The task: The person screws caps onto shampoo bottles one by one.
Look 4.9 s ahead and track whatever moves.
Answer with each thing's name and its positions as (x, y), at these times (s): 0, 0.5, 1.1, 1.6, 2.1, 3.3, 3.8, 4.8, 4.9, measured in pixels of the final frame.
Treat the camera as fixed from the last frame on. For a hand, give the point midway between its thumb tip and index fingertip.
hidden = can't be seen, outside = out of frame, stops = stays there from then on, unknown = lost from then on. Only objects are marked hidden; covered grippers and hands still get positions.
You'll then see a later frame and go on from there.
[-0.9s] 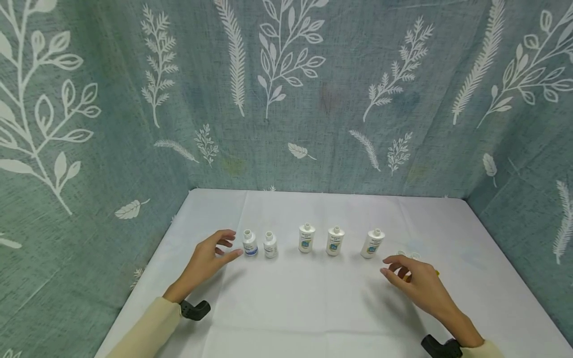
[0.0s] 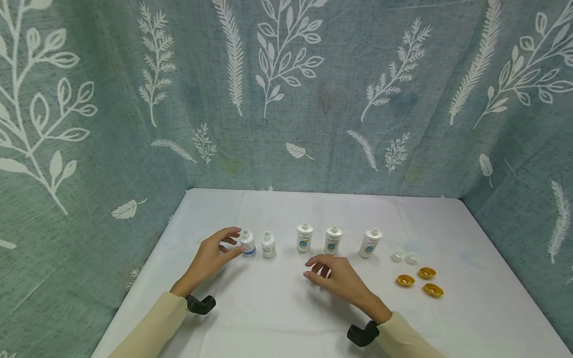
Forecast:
small white bottle with blue label: (248, 244) (248, 243) (246, 249) (251, 263) (259, 271) (304, 273) (312, 273) stops
left hand: (234, 238) (237, 237) (237, 241) (241, 256) (251, 267) (296, 273) (304, 272) stops
right hand: (295, 270) (271, 270) (259, 271) (249, 273) (248, 270) (294, 273) (303, 273) (341, 268) (349, 267)

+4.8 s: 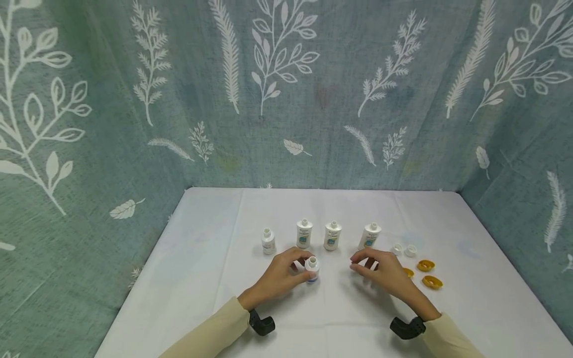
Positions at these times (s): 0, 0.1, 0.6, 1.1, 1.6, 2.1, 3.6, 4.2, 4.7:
white screw cap: (411, 252) (411, 252) (411, 252) (411, 252) (411, 252) (411, 252) (409, 246) (405, 247) (395, 250)
right hand: (340, 263) (348, 262) (380, 256) (399, 252) (404, 253) (402, 252) (395, 247) (390, 247) (382, 249)

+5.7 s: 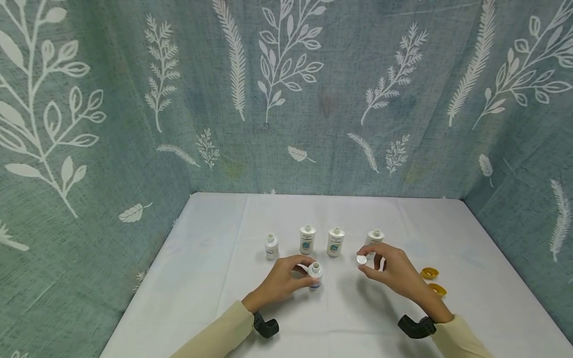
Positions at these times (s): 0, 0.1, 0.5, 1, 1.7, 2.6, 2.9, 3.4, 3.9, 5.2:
white screw cap: (362, 260) (358, 260) (342, 259) (326, 258) (316, 264) stops
right hand: (348, 261) (343, 261) (328, 258) (313, 258) (304, 264) stops

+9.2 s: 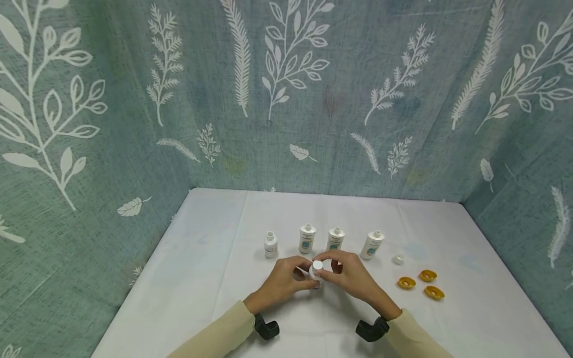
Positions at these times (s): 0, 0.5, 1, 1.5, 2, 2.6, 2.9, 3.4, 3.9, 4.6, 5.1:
small white bottle with blue label: (316, 276) (317, 274) (307, 269) (274, 266) (248, 255) (233, 240) stops
white screw cap: (318, 266) (318, 266) (308, 261) (274, 257) (245, 246) (230, 230) stops
left hand: (307, 276) (307, 277) (298, 272) (267, 265) (238, 255) (222, 238) (222, 237) (223, 238) (216, 248) (236, 256) (250, 250)
right hand: (304, 266) (306, 271) (297, 267) (265, 262) (236, 252) (220, 236) (221, 235) (222, 234) (228, 234) (254, 230) (261, 236)

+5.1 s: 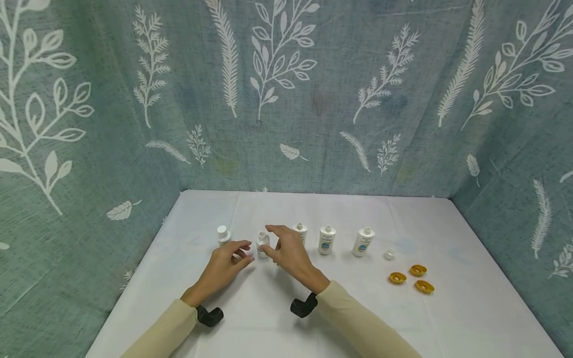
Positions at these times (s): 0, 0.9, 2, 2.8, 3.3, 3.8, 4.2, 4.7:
small white bottle with pale label: (263, 246) (263, 242) (266, 255) (286, 267) (297, 279) stops
left hand: (242, 250) (251, 245) (256, 255) (277, 268) (288, 278) (291, 281) stops
right hand: (253, 236) (253, 240) (254, 252) (276, 265) (286, 276) (289, 279) (293, 278) (325, 269)

